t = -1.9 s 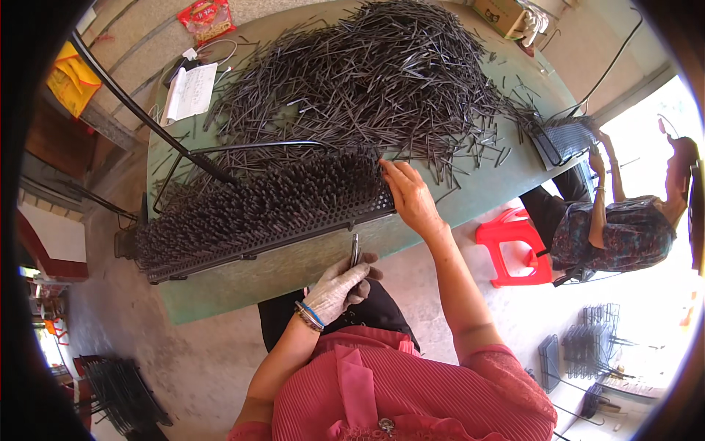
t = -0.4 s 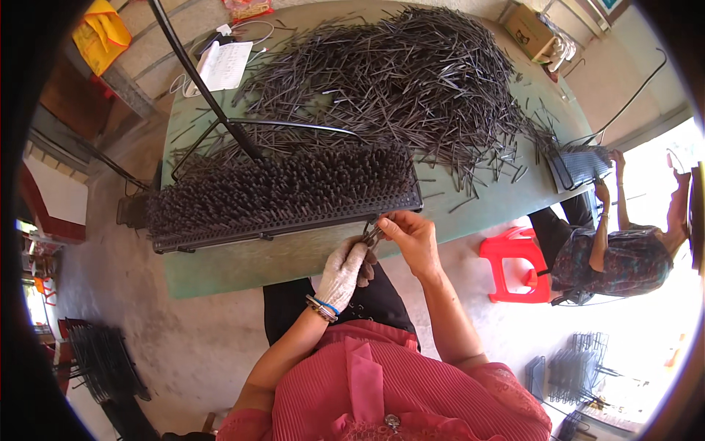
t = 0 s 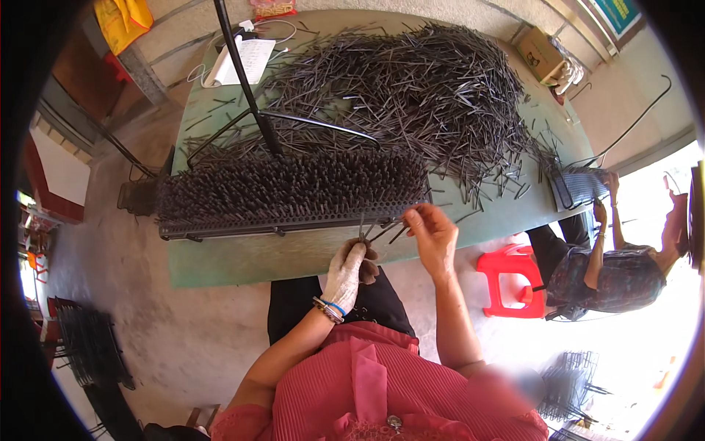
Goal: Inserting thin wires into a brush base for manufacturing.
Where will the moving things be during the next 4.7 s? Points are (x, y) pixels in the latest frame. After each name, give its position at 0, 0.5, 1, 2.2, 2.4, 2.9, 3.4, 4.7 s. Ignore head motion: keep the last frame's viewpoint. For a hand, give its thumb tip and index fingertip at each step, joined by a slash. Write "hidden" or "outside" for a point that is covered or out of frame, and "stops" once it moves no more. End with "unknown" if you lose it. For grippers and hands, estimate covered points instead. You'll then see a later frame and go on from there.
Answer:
small bunch of thin black wires: (366, 236) (364, 235) hidden (367, 237) (367, 237) (370, 236) (382, 249) (377, 240)
right hand: (409, 213)/(408, 210) (389, 187)/(394, 181) (372, 201)/(376, 196) (384, 188)/(390, 176) (379, 196)/(385, 188) (383, 207)/(390, 196) (408, 197)/(403, 191) (391, 225)/(390, 213)

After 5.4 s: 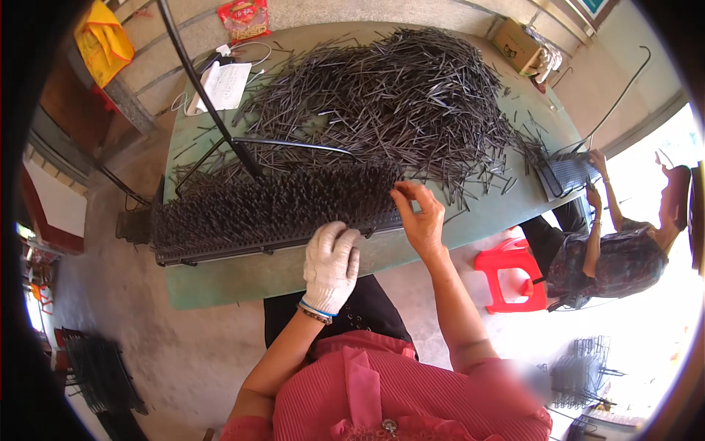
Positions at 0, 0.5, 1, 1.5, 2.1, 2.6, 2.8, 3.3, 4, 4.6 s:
bundle of thin black wires: hidden hidden hidden hidden (442, 129) (373, 101) (372, 99) (387, 91) (369, 270) (354, 279)
left hand: (353, 251)/(354, 234) (346, 250)/(352, 232) (348, 251)/(350, 234) (348, 249)/(349, 233) (391, 184)/(381, 158) (369, 79)/(381, 90) (362, 78)/(379, 91) (412, 107)/(405, 97) (379, 278)/(387, 272) (359, 263)/(367, 262)
right hand: (395, 193)/(399, 184) (386, 203)/(389, 196) (433, 180)/(445, 161) (436, 186)/(442, 170) (436, 120)/(443, 130) (368, 109)/(369, 95) (368, 107)/(364, 86) (411, 117)/(391, 108) (382, 224)/(372, 225) (360, 306)/(360, 284)

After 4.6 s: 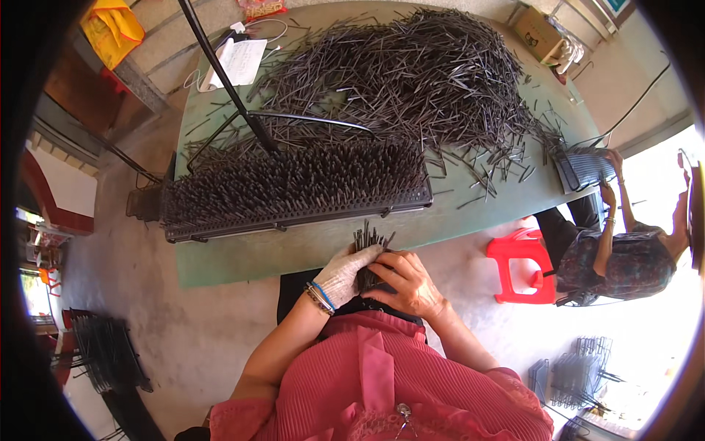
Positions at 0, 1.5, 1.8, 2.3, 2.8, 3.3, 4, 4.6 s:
left hand: (375, 244)/(382, 243) (382, 255)/(385, 244) (381, 255)/(385, 245) (383, 257)/(386, 250) (384, 256)/(388, 251) (385, 252)/(390, 246) (386, 258)/(392, 252) (387, 259)/(394, 256)
right hand: (374, 288)/(375, 265) (421, 174)/(420, 167) (415, 178)/(413, 171) (409, 186)/(409, 176) (410, 188)/(411, 175) (402, 226)/(399, 224) (433, 172)/(433, 166) (420, 186)/(421, 174)

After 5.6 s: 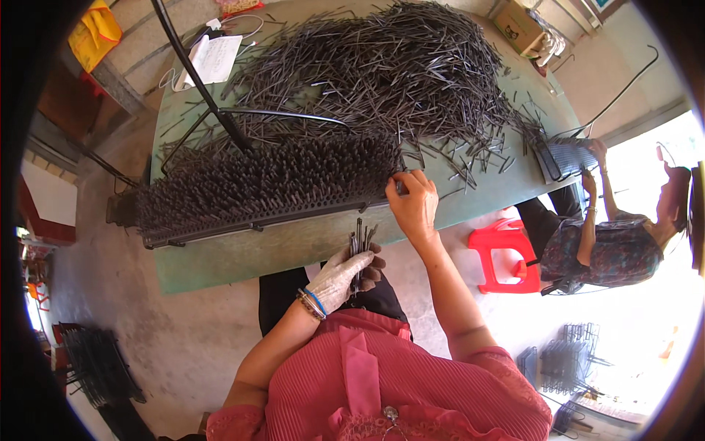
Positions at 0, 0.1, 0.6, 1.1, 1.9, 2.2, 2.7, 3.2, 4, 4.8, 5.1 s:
bundle of thin black wires: (359, 249) (358, 247) (353, 247) (358, 242) (358, 242) (357, 242) (357, 242) (357, 242) (349, 241) (328, 239) (328, 240)
left hand: (368, 254)/(376, 253) (367, 254)/(375, 252) (362, 249)/(372, 251) (366, 249)/(377, 250) (369, 248)/(374, 249) (368, 249)/(373, 249) (367, 249)/(372, 248) (366, 251)/(373, 249) (352, 250)/(369, 251) (338, 244)/(349, 243) (338, 246)/(349, 243)
right hand: (392, 181)/(395, 181) (395, 176)/(399, 176) (403, 185)/(407, 182) (372, 226)/(371, 226) (431, 172)/(433, 171) (408, 178)/(414, 172) (408, 178)/(413, 173) (410, 175)/(413, 172) (364, 218)/(360, 219) (342, 179)/(344, 172) (340, 185)/(342, 173)

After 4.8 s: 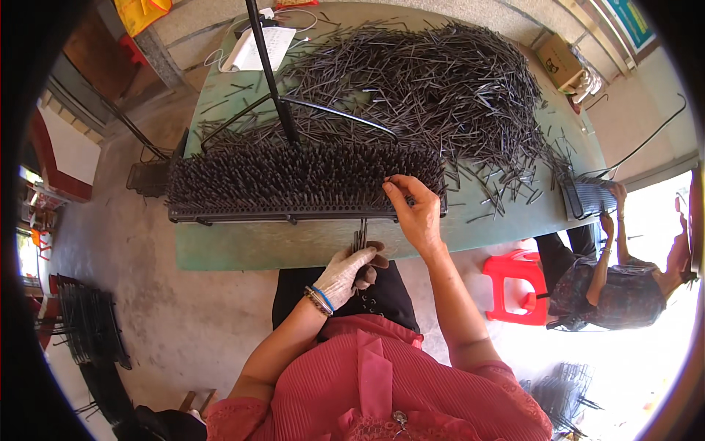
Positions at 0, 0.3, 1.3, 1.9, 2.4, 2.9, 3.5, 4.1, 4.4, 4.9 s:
left hand: (371, 249)/(380, 250) (371, 251)/(380, 250) (371, 247)/(386, 251) (382, 248)/(395, 251) (381, 255)/(389, 249) stops
right hand: (386, 188)/(389, 181) (383, 193)/(387, 182) (382, 198)/(382, 186) (389, 225)/(386, 228) (404, 190)/(404, 185) (400, 194)/(402, 187) (399, 200)/(397, 191) (391, 201)/(391, 192) (385, 198)/(385, 190) (389, 196)/(387, 186)

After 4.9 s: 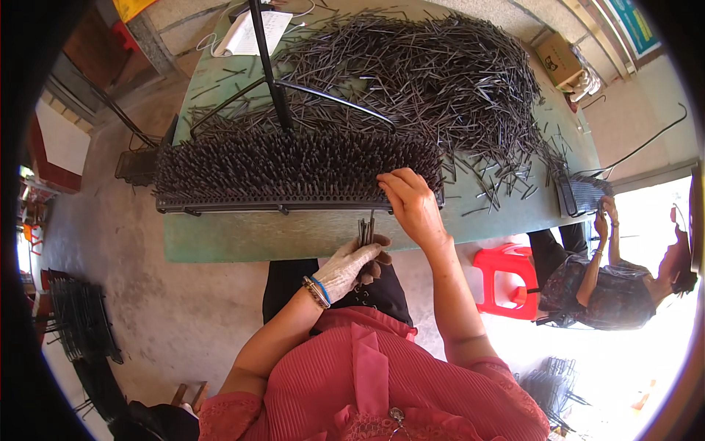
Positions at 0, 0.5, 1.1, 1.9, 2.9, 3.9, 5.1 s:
right hand: (386, 187)/(383, 177) (385, 192)/(381, 179) (388, 187)/(382, 174) (401, 197)/(402, 184) (414, 178)/(416, 169) (418, 184)/(425, 175) (403, 199)/(405, 188)

